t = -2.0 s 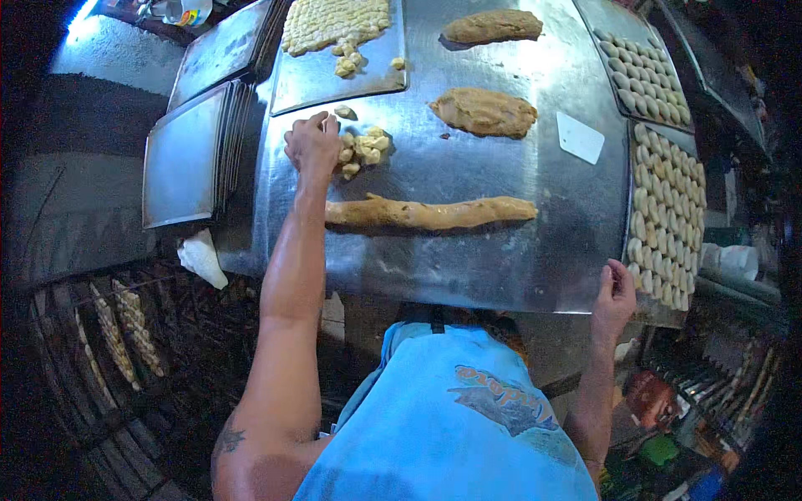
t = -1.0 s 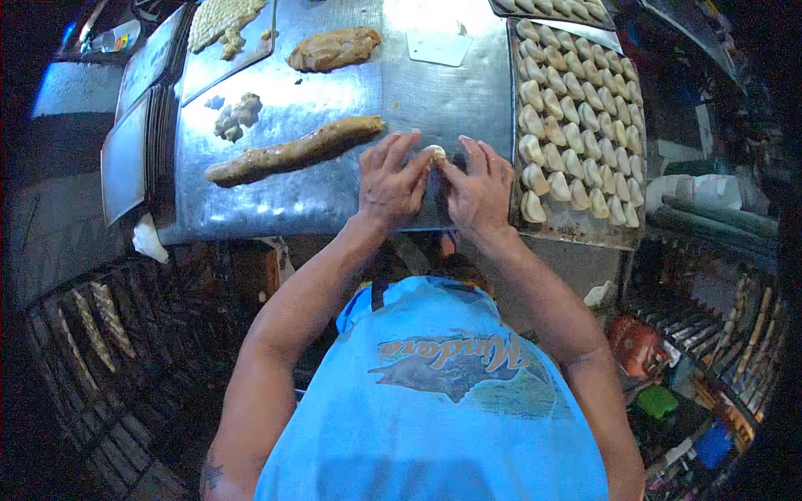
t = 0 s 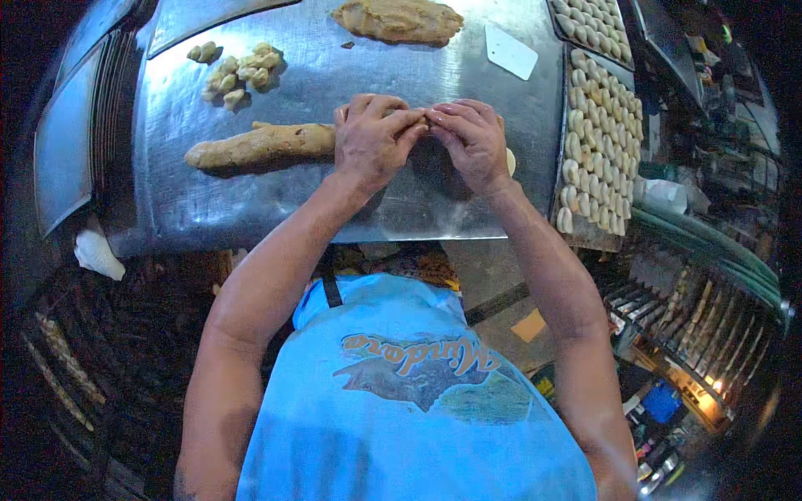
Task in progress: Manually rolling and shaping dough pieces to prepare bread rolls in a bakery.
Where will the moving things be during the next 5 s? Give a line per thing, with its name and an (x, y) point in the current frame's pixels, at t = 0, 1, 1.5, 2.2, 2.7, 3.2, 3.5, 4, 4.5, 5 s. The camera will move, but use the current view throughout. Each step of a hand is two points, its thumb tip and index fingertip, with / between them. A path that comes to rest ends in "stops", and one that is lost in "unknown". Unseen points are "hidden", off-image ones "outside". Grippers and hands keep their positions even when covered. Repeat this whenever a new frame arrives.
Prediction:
small pale dough piece: (509, 163) (499, 162) (509, 170) (525, 183) (508, 188) (512, 183) (510, 174) (510, 175) (508, 168) (503, 174)
left hand: (418, 129)/(418, 114) (475, 164)/(479, 151) (493, 172)/(497, 156) (505, 185)/(511, 166) (491, 186)/(487, 165) (497, 190)/(506, 164) (491, 175)/(500, 166) (487, 171)/(499, 140) (477, 183)/(495, 154) (500, 110)/(504, 96)
right hand: (435, 130)/(432, 115) (508, 162)/(508, 149) (507, 176)/(503, 166) (520, 184)/(513, 170) (511, 194)/(507, 179) (500, 188)/(503, 174) (513, 183)/(511, 169) (508, 175)/(503, 163) (492, 188)/(497, 163) (562, 140)/(540, 117)

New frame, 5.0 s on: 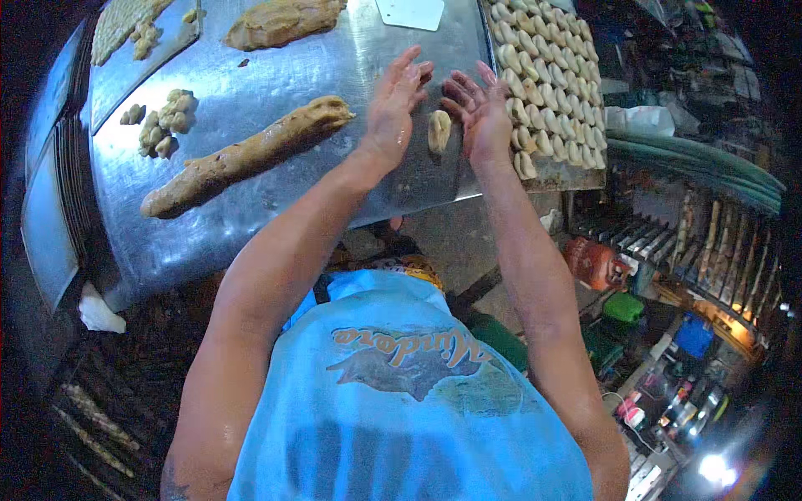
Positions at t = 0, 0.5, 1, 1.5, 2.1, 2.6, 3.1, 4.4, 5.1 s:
small pale dough piece: (439, 133) (440, 138) (433, 141) (440, 152) (531, 160) (549, 167) stops
small pale dough piece: hidden hidden hidden hidden hidden hidden (209, 61) (445, 134) (447, 129)
left hand: (411, 67)/(420, 51) (379, 100)/(389, 90) (419, 182)/(420, 156) (408, 188)/(413, 169) (505, 212)/(519, 172) (217, 93)/(210, 79) (228, 68)/(223, 56) (422, 164)/(427, 135) (320, 123)/(315, 104)
right hand: (497, 79)/(472, 62) (411, 87)/(427, 51) (441, 151)/(439, 125) (448, 157)/(454, 134) (532, 159)/(534, 150) (442, 119)/(449, 113) (336, 99)/(325, 79) (450, 148)/(445, 127) (357, 110)/(349, 82)

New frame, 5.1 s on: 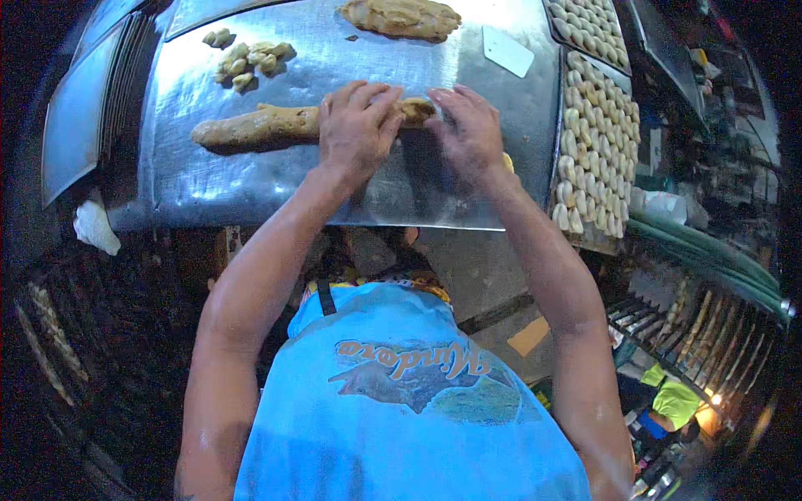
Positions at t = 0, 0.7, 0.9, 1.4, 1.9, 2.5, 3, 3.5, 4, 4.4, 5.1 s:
small pale dough piece: (508, 163) (497, 165) (495, 166) (497, 165) (455, 153) (404, 96) (531, 147) (519, 150) (502, 158) (509, 164) (499, 164)
left hand: (400, 121)/(402, 103) (400, 126)/(403, 106) (437, 151)/(445, 128) (476, 159)/(478, 146) (435, 161)/(447, 142) (391, 109)/(397, 94) (505, 143)/(502, 125) (500, 151)/(497, 140) (490, 167)/(492, 153) (482, 164)/(498, 131) (465, 167)/(477, 138)
right hand: (435, 121)/(437, 95) (444, 133)/(439, 116) (493, 159)/(490, 145) (509, 165)/(506, 150) (469, 149)/(466, 137) (438, 153)/(435, 146) (512, 150)/(507, 136) (502, 165)/(502, 147) (505, 176)/(501, 159) (500, 169)/(495, 156) (485, 175)/(487, 150)

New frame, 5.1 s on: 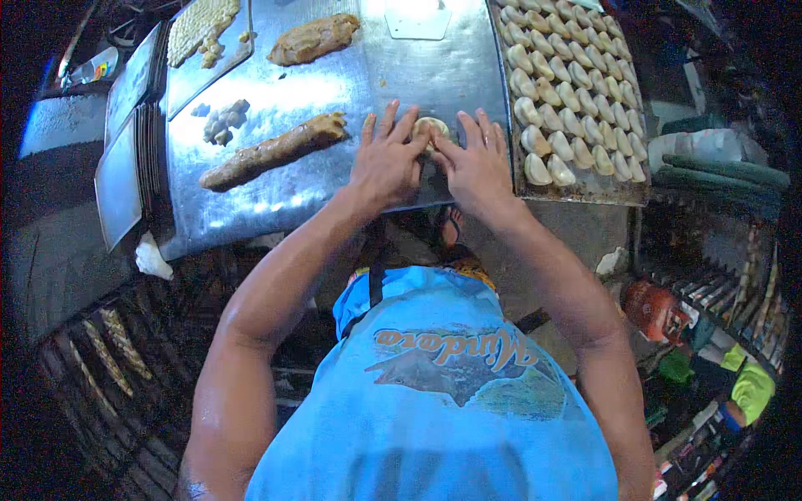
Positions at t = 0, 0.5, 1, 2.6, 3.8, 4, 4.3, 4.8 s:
small pale dough piece: (431, 133) (428, 139) (438, 145) (571, 174) (585, 181) stops
small pale dough piece: hidden hidden hidden hidden (351, 93) (459, 125) (452, 135) (449, 135)
left hand: (419, 148)/(423, 116) (379, 69)/(402, 51) (390, 109)/(397, 81) (535, 208)/(563, 179) (346, 96)/(349, 81) (446, 128)/(448, 111) (438, 136)/(443, 117) (447, 178)/(446, 141)
right hand: (442, 150)/(440, 124) (492, 77)/(490, 61) (434, 107)/(445, 73) (576, 179)/(582, 170) (441, 122)/(435, 111) (479, 128)/(477, 115) (460, 142)/(457, 123) (452, 119)/(451, 105)

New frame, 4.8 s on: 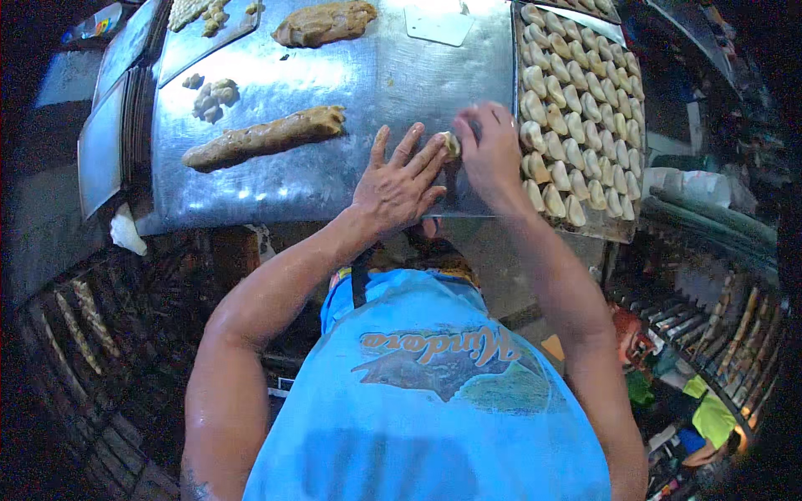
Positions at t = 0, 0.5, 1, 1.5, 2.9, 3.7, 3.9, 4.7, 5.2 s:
small pale dough piece: (447, 145) (471, 147) (471, 147) (448, 141) (442, 136) (447, 138) (453, 139) (443, 134) (447, 141)
left hand: (439, 189)/(444, 151) (328, 130)/(328, 106) (319, 138)/(318, 120) (344, 142)/(342, 121) (432, 132)/(438, 118) (437, 144)/(443, 128) (439, 138)/(453, 112) (422, 154)/(439, 124) (392, 69)/(416, 52)
right hand: (454, 130)/(455, 115) (372, 125)/(367, 102) (335, 135)/(329, 120) (434, 148)/(433, 130) (446, 135)/(447, 119) (460, 149)/(453, 132) (461, 149)/(457, 132) (444, 157)/(454, 131) (473, 87)/(474, 65)

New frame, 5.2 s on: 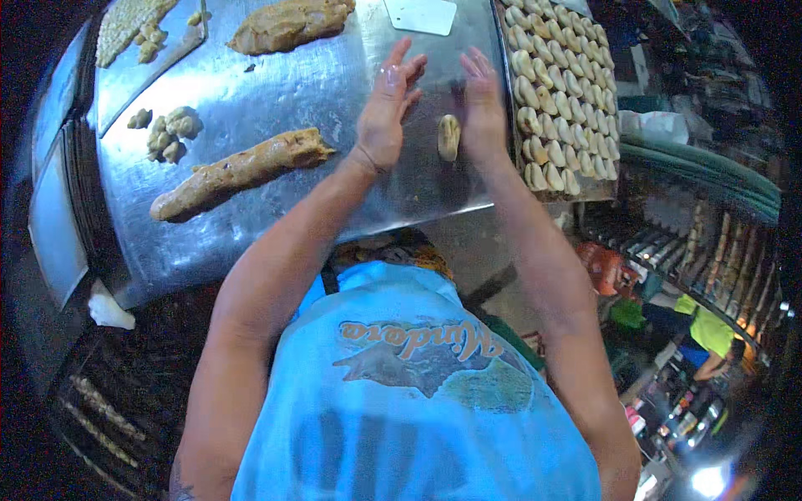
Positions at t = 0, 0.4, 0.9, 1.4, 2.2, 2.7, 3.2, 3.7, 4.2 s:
small pale dough piece: (449, 137) (448, 146) (441, 144) (450, 155) (573, 176) (578, 179) (583, 183) (589, 186) (589, 186)
small pale dough piece: hidden hidden hidden hidden hidden (188, 120) (135, 119) (432, 127) (421, 124)
left hand: (394, 69)/(406, 46) (395, 94)/(404, 66) (412, 144)/(431, 120) (422, 144)/(446, 123) (540, 223)/(565, 193) (201, 109)/(194, 96) (148, 110)/(138, 106) (432, 139)/(431, 118) (427, 171)/(421, 134)
right hand: (474, 81)/(464, 54) (428, 96)/(445, 58) (453, 153)/(451, 132) (457, 159)/(460, 133) (570, 174)/(572, 166) (493, 101)/(491, 93) (452, 99)/(449, 91) (461, 149)/(450, 127) (443, 125)/(438, 109)

